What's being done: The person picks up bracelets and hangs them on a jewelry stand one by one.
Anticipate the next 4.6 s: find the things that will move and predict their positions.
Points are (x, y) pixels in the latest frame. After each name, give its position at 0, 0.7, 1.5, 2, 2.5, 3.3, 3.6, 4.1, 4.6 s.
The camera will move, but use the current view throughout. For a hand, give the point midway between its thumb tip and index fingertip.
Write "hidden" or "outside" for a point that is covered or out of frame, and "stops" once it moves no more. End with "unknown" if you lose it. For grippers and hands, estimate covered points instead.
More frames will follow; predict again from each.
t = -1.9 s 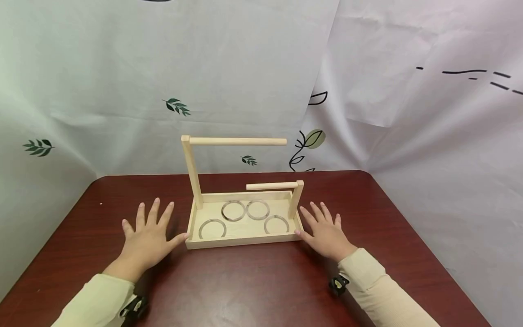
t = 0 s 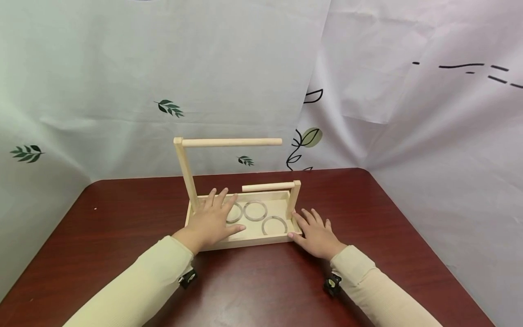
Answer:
left hand: (236, 212) (253, 212) (265, 213) (270, 216) (271, 221) (271, 225) stops

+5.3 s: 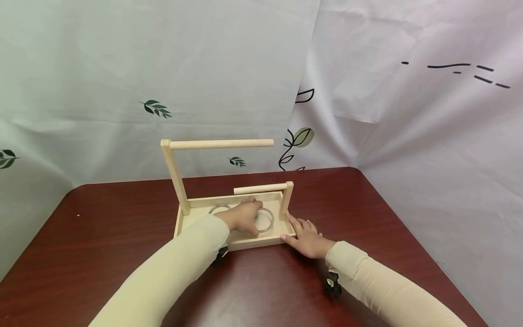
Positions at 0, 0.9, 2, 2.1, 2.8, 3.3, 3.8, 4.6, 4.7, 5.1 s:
pale translucent bangle: (261, 220) (240, 211) (216, 203) (216, 203) (224, 195) (231, 192) (242, 191) (251, 188) (253, 188) (260, 190)
left hand: (255, 225) (233, 215) (211, 208) (210, 208) (218, 198) (227, 194) (237, 195) (250, 192) (252, 193) (259, 197)

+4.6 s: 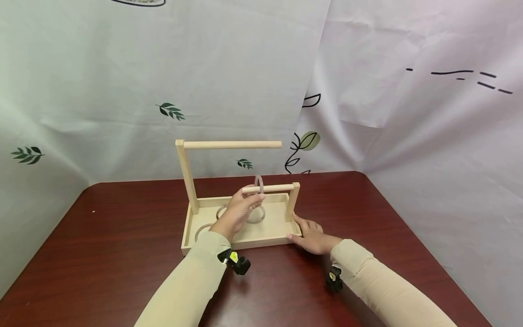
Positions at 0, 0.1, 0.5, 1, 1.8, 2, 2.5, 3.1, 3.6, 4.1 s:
pale translucent bangle: (259, 188) (261, 188) (267, 190) (277, 192) (287, 194) stops
left hand: (257, 192) (260, 193) (266, 197) (275, 196) (285, 198) (286, 198) (288, 197) (289, 198) (288, 199) (275, 198)

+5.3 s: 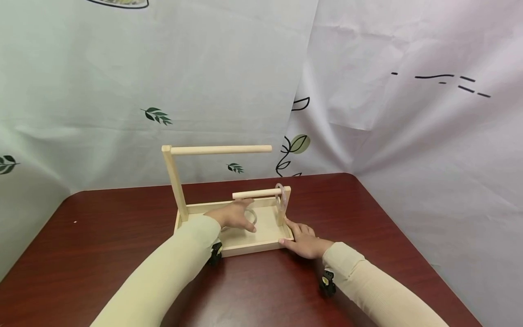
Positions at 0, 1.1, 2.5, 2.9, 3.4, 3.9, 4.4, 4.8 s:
pale translucent bangle: (245, 218) (248, 220) (248, 224) (250, 224) (245, 220) (236, 214) (230, 211) (223, 206)
left hand: (250, 216) (248, 224) (244, 232) (246, 229) (241, 223) (233, 218) (227, 213) (221, 208)

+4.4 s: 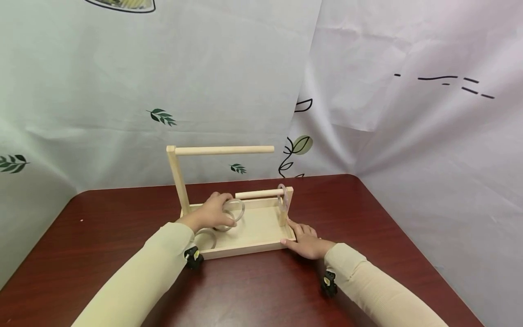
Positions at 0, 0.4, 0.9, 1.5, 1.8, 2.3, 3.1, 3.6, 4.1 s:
pale translucent bangle: (233, 211) (226, 205) (220, 201) (225, 198) (229, 199) (237, 198) (246, 197) (249, 197) (252, 196)
left hand: (230, 213) (223, 207) (218, 203) (222, 199) (226, 201) (234, 200) (242, 198) (246, 199) (250, 198)

